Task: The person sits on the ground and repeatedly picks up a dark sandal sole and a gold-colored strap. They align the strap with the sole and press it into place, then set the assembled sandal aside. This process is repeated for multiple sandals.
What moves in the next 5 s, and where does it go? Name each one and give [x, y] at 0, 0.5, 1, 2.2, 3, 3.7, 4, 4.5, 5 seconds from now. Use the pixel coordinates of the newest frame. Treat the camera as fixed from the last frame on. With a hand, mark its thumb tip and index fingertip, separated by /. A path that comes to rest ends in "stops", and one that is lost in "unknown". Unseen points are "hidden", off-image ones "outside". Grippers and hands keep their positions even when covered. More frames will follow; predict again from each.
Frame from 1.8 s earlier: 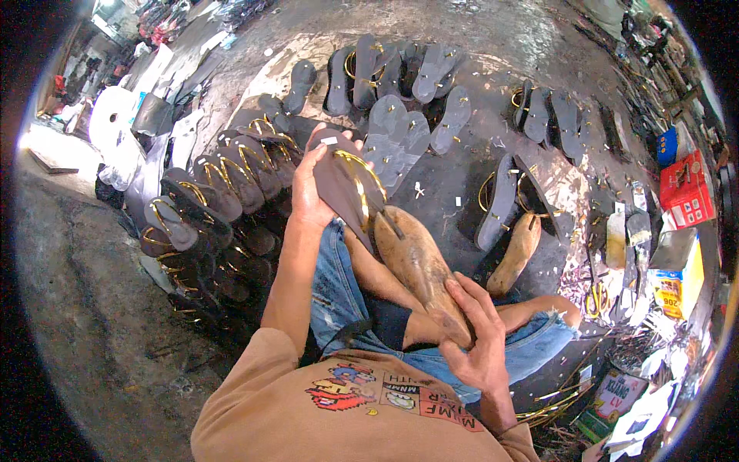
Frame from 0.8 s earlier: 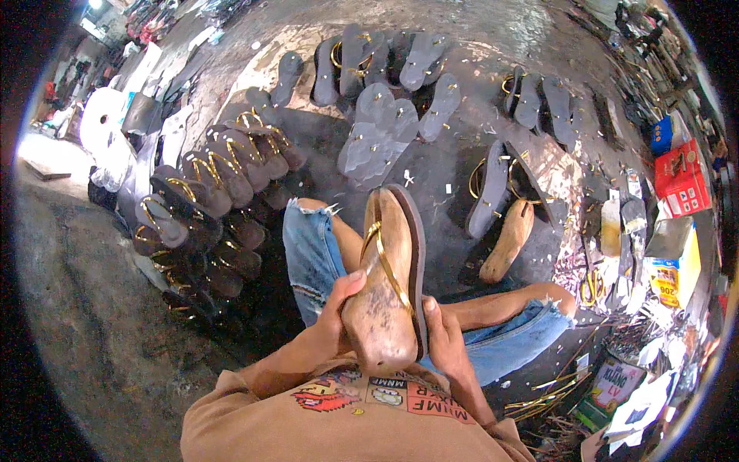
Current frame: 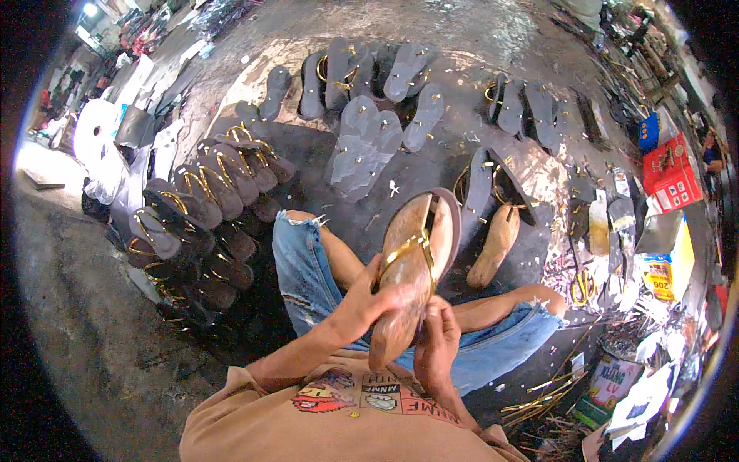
wooden shoe last: [406, 275] [436, 297] [415, 239] [435, 232] [435, 232] [435, 232] [435, 232] [435, 232] [437, 243]
dark sandal with gold strap: [425, 254] [406, 281] [416, 228] [370, 268] [223, 155] stops
dark sandal with gold strap: [473, 194] [473, 194] [473, 194] [473, 194] [493, 183] [433, 278] [431, 278] [417, 298] [354, 216]
left hand: [413, 294]/[401, 253] [382, 305]/[389, 315] [374, 264]/[392, 253] [329, 289]/[336, 264] [264, 185]/[272, 178] [425, 308]/[437, 296] [407, 294]/[426, 283] [401, 298]/[422, 281] [324, 170]/[340, 144]
right hand: [415, 317]/[429, 290] [445, 359]/[422, 315] [382, 305]/[443, 242] [413, 248]/[413, 238] [480, 240]/[488, 223] [462, 311]/[459, 286] [459, 309]/[459, 285] [429, 310]/[434, 281] [439, 272]/[455, 241]

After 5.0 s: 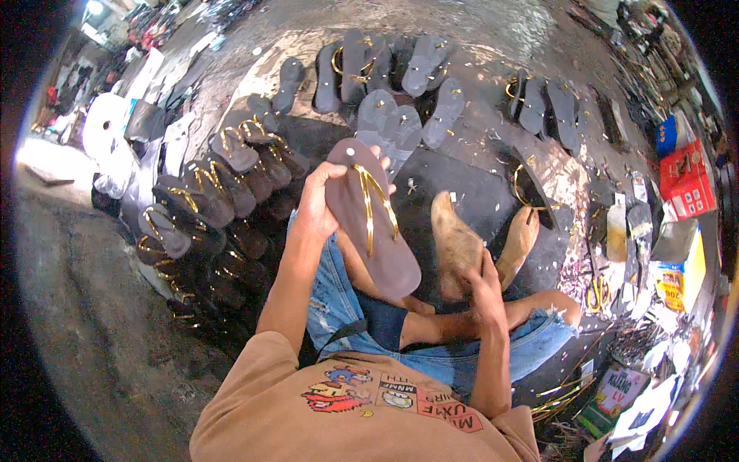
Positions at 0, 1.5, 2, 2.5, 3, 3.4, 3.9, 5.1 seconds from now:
wooden shoe last: [455, 245] [385, 320] [463, 334] [469, 302] [452, 272] [401, 287] [498, 236] [498, 236]
dark sandal with gold strap: [372, 217] [412, 301] [469, 317] [436, 278] [431, 246] [392, 175] [406, 249] [214, 163]
dark sandal with gold strap: [532, 187] [532, 187] [532, 187] [532, 187] [532, 187] [532, 187] [532, 187] [417, 274]
left hand: [340, 169]/[357, 141] [352, 313]/[396, 318] [432, 397]/[433, 306] [407, 311]/[397, 312] [416, 320]/[421, 302] [344, 234]/[350, 219] [368, 294]/[364, 254] [420, 298]/[438, 284]
right hand: [457, 276]/[474, 243] [433, 340]/[416, 359] [424, 340]/[415, 343] [443, 366]/[431, 321] [403, 355]/[467, 275] [389, 340]/[436, 281] [454, 234]/[449, 223] [472, 299]/[489, 257]

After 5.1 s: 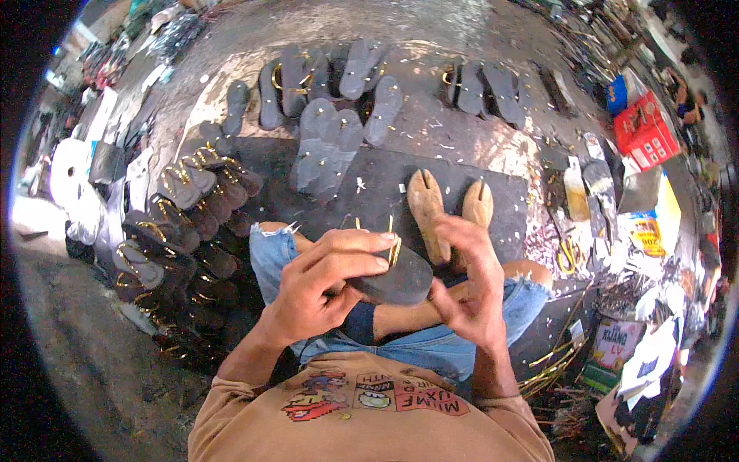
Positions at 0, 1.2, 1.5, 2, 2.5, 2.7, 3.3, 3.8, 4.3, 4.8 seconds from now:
wooden shoe last: [427, 214] [388, 250] [353, 249] [359, 231] [346, 297] [344, 317] [392, 272] [423, 282] [409, 232] [426, 239]
dark sandal with gold strap: [383, 268] [304, 194] [328, 191] [358, 224] [374, 280] [379, 296] [405, 253] [390, 270] [404, 218] [294, 180]
left hand: [374, 279]/[384, 260] [264, 156]/[278, 137] [305, 169]/[307, 136] [325, 187]/[336, 159] [321, 292]/[361, 295] [310, 320]/[360, 316] [397, 316]/[373, 266] [364, 307]/[364, 317] [372, 271]/[386, 257] [291, 217]/[278, 206]
right hand: [431, 277]/[437, 233] [425, 307]/[442, 245] [386, 310]/[397, 259] [380, 291]/[396, 246] [403, 308]/[389, 318] [401, 340]/[396, 361] [402, 312]/[405, 295] [434, 353]/[409, 320] [384, 311]/[434, 234] [415, 277]/[446, 234]

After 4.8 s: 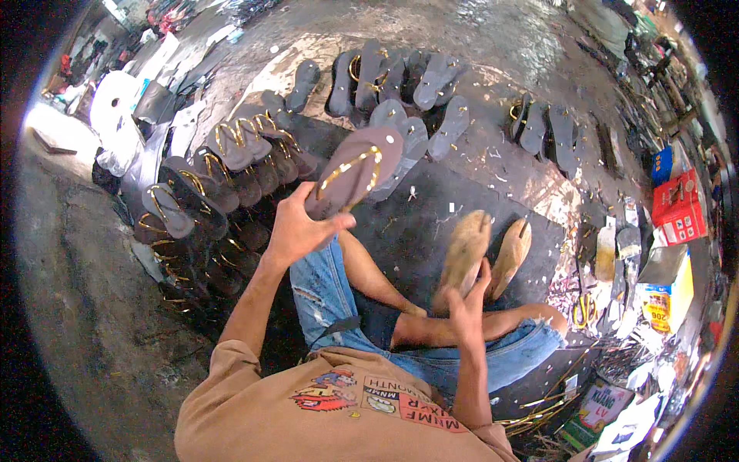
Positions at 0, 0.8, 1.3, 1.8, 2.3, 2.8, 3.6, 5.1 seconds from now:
wooden shoe last: [463, 260] [479, 244] [479, 244] [479, 244] [479, 244] [479, 244] [478, 239] [412, 253]
dark sandal with gold strap: [352, 173] [210, 161] stops
dark sandal with gold strap: [449, 127] [452, 125] [433, 152] [454, 291] [472, 280] [465, 289] [396, 233] [412, 244]
left hand: [343, 208]/[330, 195] [217, 193]/[219, 190] [332, 215]/[319, 182] [417, 298]/[439, 292] [425, 302]/[443, 272] [430, 324]/[437, 296] [372, 194]/[395, 161] [379, 196]/[405, 181]
right hand: [444, 293]/[482, 260] [440, 164]/[457, 144] [477, 217]/[476, 202] [459, 307]/[459, 281] [462, 307]/[464, 286] [455, 314]/[460, 290] [460, 265]/[492, 244] [411, 315]/[438, 272]

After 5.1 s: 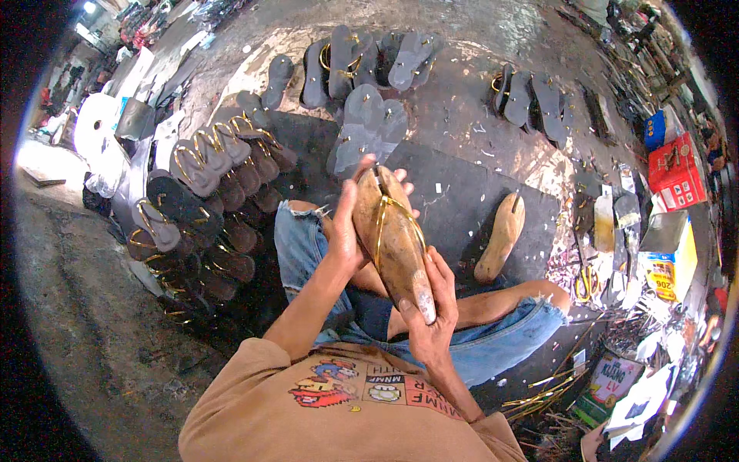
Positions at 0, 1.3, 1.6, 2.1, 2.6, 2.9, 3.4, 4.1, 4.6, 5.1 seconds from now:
wooden shoe last: [394, 240] [401, 259] [439, 273] [415, 241] [401, 277] [471, 244] stops
dark sandal with gold strap: [387, 233] [408, 241] [422, 262] [416, 218] [347, 180] [387, 210] [204, 173] [142, 221] [168, 205] [168, 198]
dark sandal with gold strap: [517, 98] [517, 98] [517, 98] [517, 98] [517, 98] [517, 98] [517, 98] [517, 98] [517, 98] [505, 214]
bunch of dark sandals: [548, 109] [548, 109] [548, 109] [548, 109] [548, 109] [548, 109] [548, 109] [551, 98] [460, 164] [464, 179]
left hand: [354, 185]/[381, 166] [418, 280]/[400, 252] [387, 287]/[386, 287] [413, 290]/[425, 282] [315, 202]/[320, 189] [365, 261]/[347, 209] [202, 223]/[202, 218] [148, 242]/[144, 239] [172, 231]/[167, 225] [246, 233]/[262, 224]
right hand: [400, 305]/[424, 258] [401, 322]/[432, 279] [424, 349]/[416, 299] [388, 335]/[453, 251] [404, 319]/[442, 261] [462, 223]/[467, 204] [500, 161]/[511, 118] [526, 131]/[536, 98] [451, 231]/[459, 165] [495, 249]/[515, 221]

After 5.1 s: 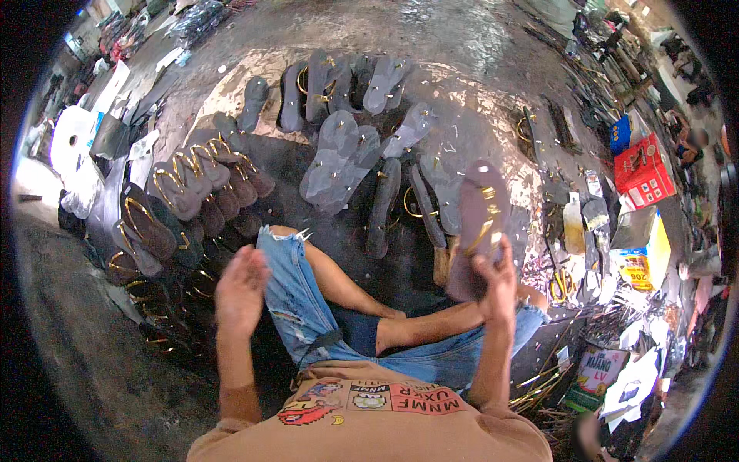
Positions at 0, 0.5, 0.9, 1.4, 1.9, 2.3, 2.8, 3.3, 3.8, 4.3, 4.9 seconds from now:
wooden shoe last: [482, 242] [482, 242] [482, 242] [482, 242] [482, 245] [418, 285] [389, 263] [366, 257] [360, 334] [391, 325] [419, 265]
dark sandal with gold strap: [478, 229] [402, 285] [411, 298] [411, 310] [349, 230] [304, 197] [358, 225] [357, 237] [387, 318] [418, 302] [415, 240]
left hand: [231, 257]/[246, 247] [399, 300]/[423, 280] [412, 313]/[423, 266] [409, 310]/[425, 294] [323, 173]/[333, 149] [290, 182]/[258, 150] [332, 188]/[337, 165] [344, 241]/[367, 242] [316, 319]/[366, 322] [365, 364]/[395, 306] [401, 286]/[388, 257]
right hand: [474, 261]/[491, 234] [442, 311]/[452, 263] [440, 321]/[447, 292] [436, 313]/[440, 281] [483, 260]/[503, 244] [464, 305]/[443, 296] [400, 317]/[426, 280] [367, 313]/[384, 276] [415, 347]/[408, 367] [436, 332]/[414, 336] [385, 347]/[438, 275]

